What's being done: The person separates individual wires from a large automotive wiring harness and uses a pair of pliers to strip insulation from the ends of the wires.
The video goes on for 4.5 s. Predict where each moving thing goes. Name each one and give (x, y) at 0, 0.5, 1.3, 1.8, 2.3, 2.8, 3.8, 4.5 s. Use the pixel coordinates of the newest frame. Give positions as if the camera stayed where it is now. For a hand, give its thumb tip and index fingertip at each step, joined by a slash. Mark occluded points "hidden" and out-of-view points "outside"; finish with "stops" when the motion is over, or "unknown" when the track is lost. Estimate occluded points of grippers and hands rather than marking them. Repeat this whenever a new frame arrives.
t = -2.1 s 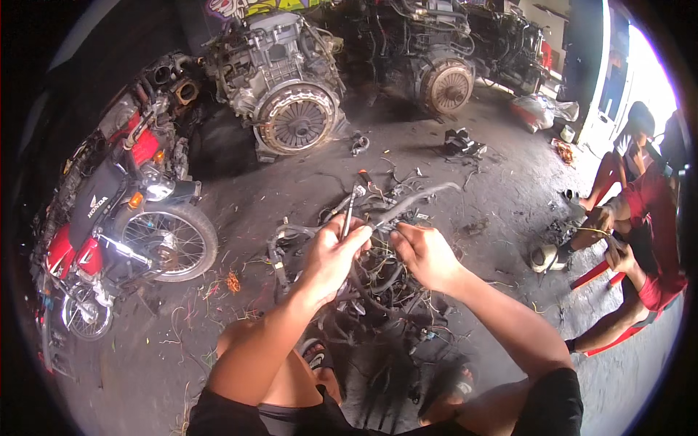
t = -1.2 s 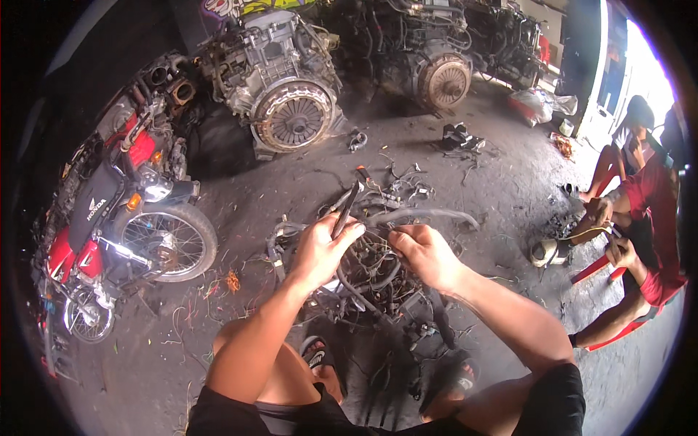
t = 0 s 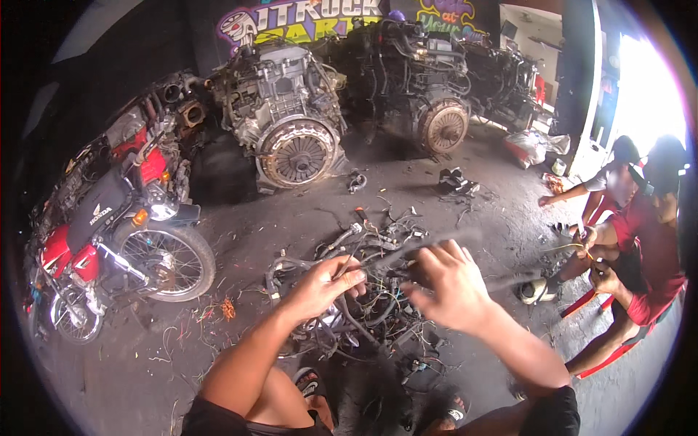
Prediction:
flat metal knife blade: (345, 265) (372, 308) (363, 329) (372, 320) hidden hidden hidden hidden
black and yellow taped wire bundle: (387, 257) (396, 326) (397, 346) (406, 340) (396, 332) (383, 328) (391, 353) (470, 354)
left hand: (361, 274)/(362, 280) (382, 325)/(375, 318) (374, 345)/(372, 343) (378, 339)/(378, 340) (340, 268)/(326, 254) (370, 295)/(380, 302) (376, 276)/(380, 291) (327, 234)/(332, 241)
right hand: (407, 286)/(420, 261) (399, 342)/(416, 329) (414, 366)/(427, 354) (422, 360)/(432, 351) (410, 342)/(411, 329) (377, 345)/(386, 340) (383, 378)/(391, 378) (494, 400)/(498, 390)

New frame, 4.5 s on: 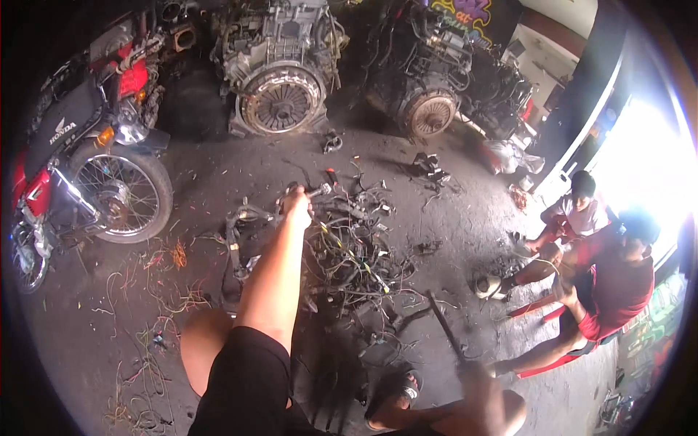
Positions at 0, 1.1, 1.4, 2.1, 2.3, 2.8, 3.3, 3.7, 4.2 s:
black and yellow taped wire bundle: (449, 332) (479, 255) (465, 258) (447, 240) (439, 233) (456, 252) (428, 283) (434, 247) (371, 199)
left hand: (300, 186)/(304, 194) (455, 261)/(460, 235) (436, 269)/(432, 250) (433, 253)/(426, 240) (421, 247)/(419, 235) (400, 269)/(404, 261) (407, 286)/(410, 275) (419, 256)/(412, 244) (371, 214)/(362, 206)
right hand: (471, 379)/(476, 370) (482, 273)/(485, 265) (473, 273)/(487, 257) (443, 260)/(459, 252) (437, 255)/(442, 255) (438, 273)/(451, 261) (452, 262)/(451, 255) (428, 260)/(438, 235) (450, 277)/(460, 289)

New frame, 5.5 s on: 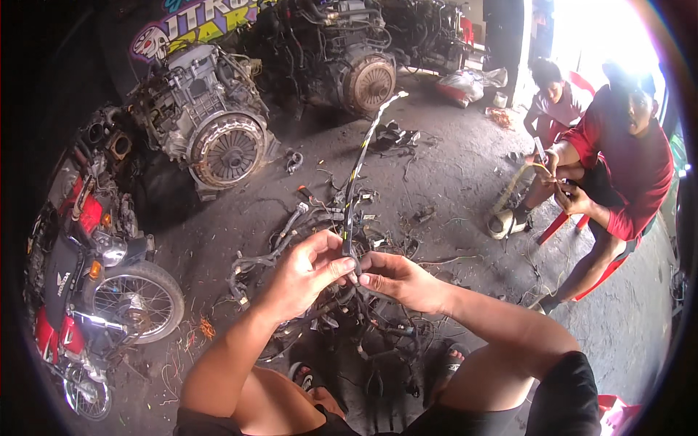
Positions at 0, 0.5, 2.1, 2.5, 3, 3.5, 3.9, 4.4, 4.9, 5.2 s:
flat metal knife blade: hidden hidden hidden hidden hidden hidden (290, 252) (292, 202) (339, 263) (345, 276)
black and yellow taped wire bundle: (348, 242) (341, 241) (373, 249) (390, 230) (420, 230) (391, 236) (414, 236) (410, 200) (398, 224) (381, 237)
left hand: (350, 262)/(349, 256) (349, 252)/(346, 248) (361, 278)/(354, 264) (340, 255)/(341, 246) (303, 302)/(301, 292) (287, 314)/(284, 311) (280, 266)/(275, 263) (274, 232)/(277, 216) (317, 297)/(326, 271) (331, 298)/(326, 277)
right hand: (361, 279)/(355, 278) (360, 268)/(356, 272) (370, 271)/(374, 265) (395, 236)/(389, 248) (421, 248)/(418, 240) (400, 247)/(392, 249) (416, 238)/(410, 245) (409, 224)/(400, 217) (399, 243)/(392, 245) (384, 259)/(383, 248)

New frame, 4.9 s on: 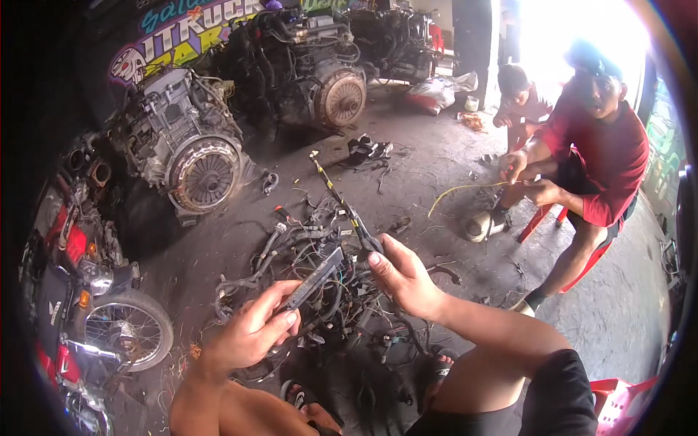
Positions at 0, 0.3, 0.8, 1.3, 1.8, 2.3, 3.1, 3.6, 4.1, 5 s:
flat metal knife blade: (312, 281) (318, 293) (313, 288) (317, 289) (275, 281) (314, 305) (321, 301) (326, 304) (286, 275) (305, 276)
black and yellow taped wire bundle: (366, 239) (351, 253) (343, 264) (346, 279) (357, 290) (349, 289) (353, 282) (353, 290) (350, 271) (338, 263)
left hand: (294, 315)/(301, 290) (306, 315)/(300, 295) (302, 305)/(291, 288) (308, 300)/(293, 290) (272, 291)/(259, 288) (307, 317)/(294, 308) (314, 316)/(299, 302) (318, 315)/(303, 308) (306, 296)/(303, 293) (331, 296)/(323, 284)
right hand: (368, 257)/(363, 259) (355, 274)/(355, 263) (352, 292)/(366, 281) (355, 296)/(369, 290) (371, 303)/(378, 295) (358, 306)/(361, 303) (351, 313)/(355, 308) (356, 320)/(372, 311) (350, 307)/(364, 303) (331, 280)/(347, 272)

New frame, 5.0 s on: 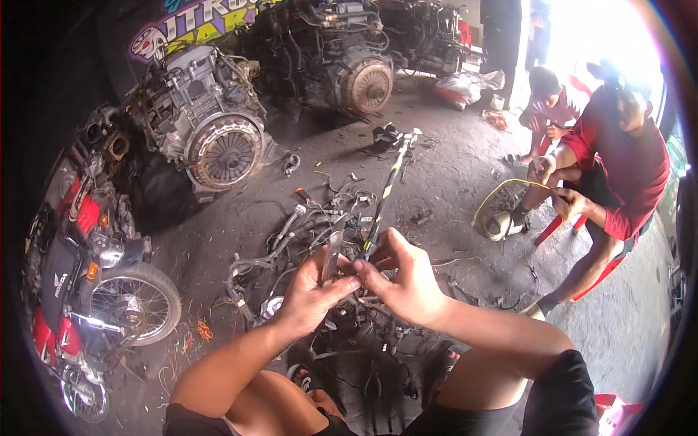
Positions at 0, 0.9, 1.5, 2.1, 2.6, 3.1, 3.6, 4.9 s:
flat metal knife blade: (330, 259) (329, 246) (340, 249) (334, 243) (342, 248) (344, 237) (341, 258) (303, 231)
black and yellow taped wire bundle: (366, 249) (362, 251) (364, 252) (369, 244) (378, 239) (381, 235) (381, 250) (350, 248)
left hand: (356, 282)/(349, 270) (353, 279)/(352, 262) (359, 271)/(358, 259) (355, 264)/(354, 252) (361, 268)/(365, 257) (361, 264)/(371, 262) (361, 279)/(365, 268) (324, 245)/(335, 238)
right hand: (359, 265)/(375, 259) (374, 251)/(383, 259) (376, 261)/(384, 261) (372, 249)/(377, 257) (386, 230)/(383, 233) (390, 212)/(386, 211) (388, 252)/(392, 245) (379, 261)/(364, 281)

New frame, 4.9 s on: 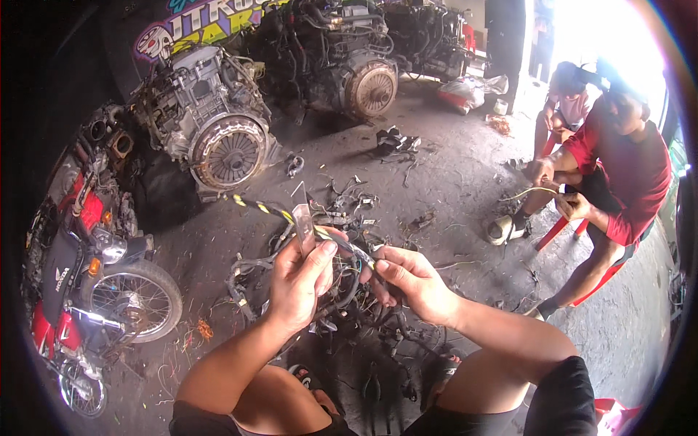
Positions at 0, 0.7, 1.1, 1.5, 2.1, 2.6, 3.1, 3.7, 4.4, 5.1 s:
flat metal knife blade: (305, 231) (317, 243) (323, 252) (312, 241) (355, 257) (353, 263) (347, 263) (348, 260) (349, 254) (352, 263)
black and yellow taped wire bundle: (351, 249) (342, 247) (346, 251) (343, 249) (372, 239) (372, 239) (376, 246) (378, 245) (381, 240) (363, 242)
left hand: (326, 245)/(337, 238) (342, 257)/(340, 252) (347, 262)/(349, 255) (336, 252)/(341, 248) (345, 268)/(336, 254) (345, 278)/(331, 259) (328, 280)/(317, 263) (334, 280)/(320, 265) (341, 270)/(323, 261) (342, 279)/(326, 268)
right hand: (380, 262)/(364, 281) (370, 273)/(376, 261) (371, 280)/(379, 266) (374, 269)/(370, 263) (377, 263)/(372, 268) (372, 269)/(363, 253) (372, 267)/(365, 250) (369, 265)/(378, 254) (372, 256)/(382, 252) (362, 271)/(359, 254)

